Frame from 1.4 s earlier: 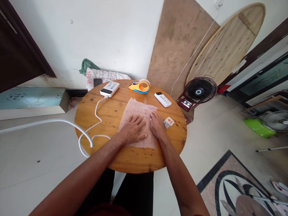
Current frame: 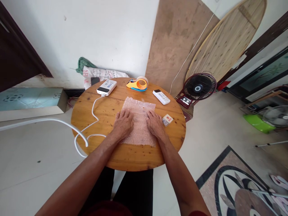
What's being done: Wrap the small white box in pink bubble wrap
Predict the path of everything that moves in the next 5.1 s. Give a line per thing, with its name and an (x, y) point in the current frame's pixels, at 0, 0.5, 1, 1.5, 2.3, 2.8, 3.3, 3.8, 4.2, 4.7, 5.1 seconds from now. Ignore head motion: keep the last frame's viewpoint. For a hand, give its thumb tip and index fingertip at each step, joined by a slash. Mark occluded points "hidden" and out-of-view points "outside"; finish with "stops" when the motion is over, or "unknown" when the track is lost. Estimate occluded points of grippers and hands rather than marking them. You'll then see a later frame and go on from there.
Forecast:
small white box with red print: (167, 120) (167, 120) (167, 120) (167, 120) (168, 117) (131, 116) (143, 117) (140, 121) stops
left hand: (133, 120)/(134, 115) (133, 120)/(135, 118) (146, 133)/(146, 121) (147, 133)/(146, 121) (147, 135)/(146, 121) (146, 135)/(145, 121) (128, 117)/(134, 114) (130, 118)/(133, 118) stops
right hand: (148, 118)/(147, 112) (149, 118)/(147, 113) (149, 118)/(147, 113) (153, 116)/(149, 113) (166, 118)/(168, 113) (130, 117)/(129, 115) (142, 119)/(142, 114) (140, 126)/(139, 118) stops

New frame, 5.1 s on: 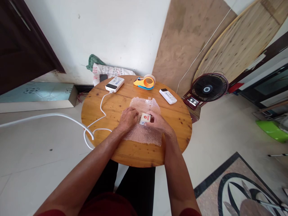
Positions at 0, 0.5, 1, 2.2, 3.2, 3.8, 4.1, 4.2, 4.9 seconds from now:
pink bubble wrap sheet: (143, 122) (143, 122) (143, 122) (146, 115) stops
left hand: (136, 115)/(139, 115) (136, 116)/(139, 115) (138, 135)/(143, 129) (141, 114)/(141, 115) (143, 115)/(142, 116) stops
right hand: (146, 125)/(145, 117) (146, 125)/(144, 114) (154, 110)/(148, 112) (151, 119)/(150, 113) (149, 115)/(150, 117) (152, 118)/(151, 112) (150, 117)/(151, 118) stops

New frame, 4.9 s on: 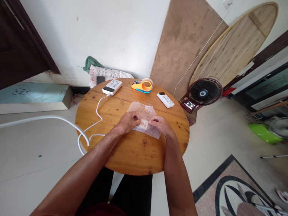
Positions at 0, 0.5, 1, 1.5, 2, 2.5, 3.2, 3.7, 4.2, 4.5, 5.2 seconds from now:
left hand: (140, 122)/(140, 122) (140, 122)/(140, 122) (140, 122)/(140, 122) (140, 121)/(140, 122) (140, 122)/(140, 122) (142, 121)/(141, 120) (128, 117)/(122, 113) (131, 121)/(129, 118) (141, 121)/(138, 123) (143, 123)/(142, 125) (145, 128)/(141, 131)
right hand: (149, 122)/(151, 124) (146, 121)/(147, 123) (149, 122)/(151, 124) (147, 122)/(151, 125) (144, 122)/(145, 121) (143, 122)/(143, 121) (145, 123)/(136, 122) (144, 122)/(136, 122) (143, 121)/(139, 120) (143, 121)/(142, 120) (150, 118)/(146, 119)

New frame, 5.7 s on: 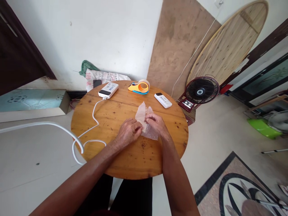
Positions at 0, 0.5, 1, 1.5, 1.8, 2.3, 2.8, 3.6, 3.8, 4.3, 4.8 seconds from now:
right hand: (147, 120)/(145, 119) (142, 126)/(140, 120) (143, 125)/(141, 118) (149, 129)/(148, 124) (152, 129)/(154, 131) (152, 129)/(153, 131) (151, 128)/(155, 123) (151, 126)/(152, 129) (150, 125)/(151, 127) (146, 121)/(145, 125) (146, 122)/(145, 126)

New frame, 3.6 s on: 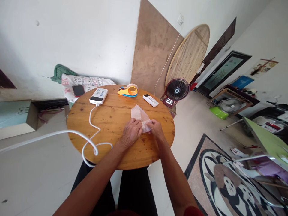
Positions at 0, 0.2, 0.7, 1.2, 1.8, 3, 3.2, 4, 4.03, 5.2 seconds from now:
left hand: (141, 127)/(142, 128) (141, 127)/(143, 129) (140, 128)/(142, 128) (138, 127)/(141, 128) (136, 126)/(138, 124) (141, 124)/(140, 124) (138, 126)/(139, 124) (138, 126)/(141, 125) (138, 126)/(141, 125) (140, 128)/(145, 122)
right hand: (147, 123)/(148, 125) (146, 121)/(147, 124) (142, 119)/(143, 123) (143, 120)/(143, 123) (144, 125)/(141, 125) (148, 124)/(142, 114) (148, 118)/(143, 112) (144, 111)/(139, 108) (143, 111)/(139, 107) (139, 110)/(141, 113)

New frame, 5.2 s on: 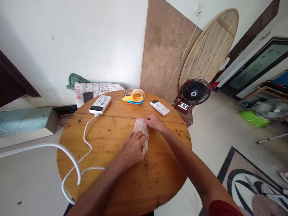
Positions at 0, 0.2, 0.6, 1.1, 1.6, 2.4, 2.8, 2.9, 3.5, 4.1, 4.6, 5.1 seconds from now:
pink bubble wrap sheet: (142, 133) (142, 133) (142, 132) (142, 132) (142, 132) (142, 129) (143, 131) (142, 132) (141, 139) (140, 142) (141, 144) (139, 145)
left hand: (142, 148)/(150, 139) (142, 148)/(150, 139) (142, 147)/(148, 137) (142, 147)/(147, 139) (142, 148)/(147, 140) (140, 142)/(145, 136) (140, 141)/(142, 135) (140, 141)/(140, 134) (139, 140)/(139, 132) (138, 139)/(139, 135) (136, 141)/(139, 137) (132, 148)/(139, 132)
right hand: (144, 121)/(147, 124) (142, 121)/(146, 123) (144, 121)/(146, 121) (144, 120)/(146, 122) (145, 120)/(146, 122) (145, 115)/(148, 117) (146, 122)/(150, 124) (145, 125)/(149, 126) (145, 140)/(151, 142) (143, 150)/(145, 152) (144, 152)/(143, 153) (143, 156)/(136, 152)

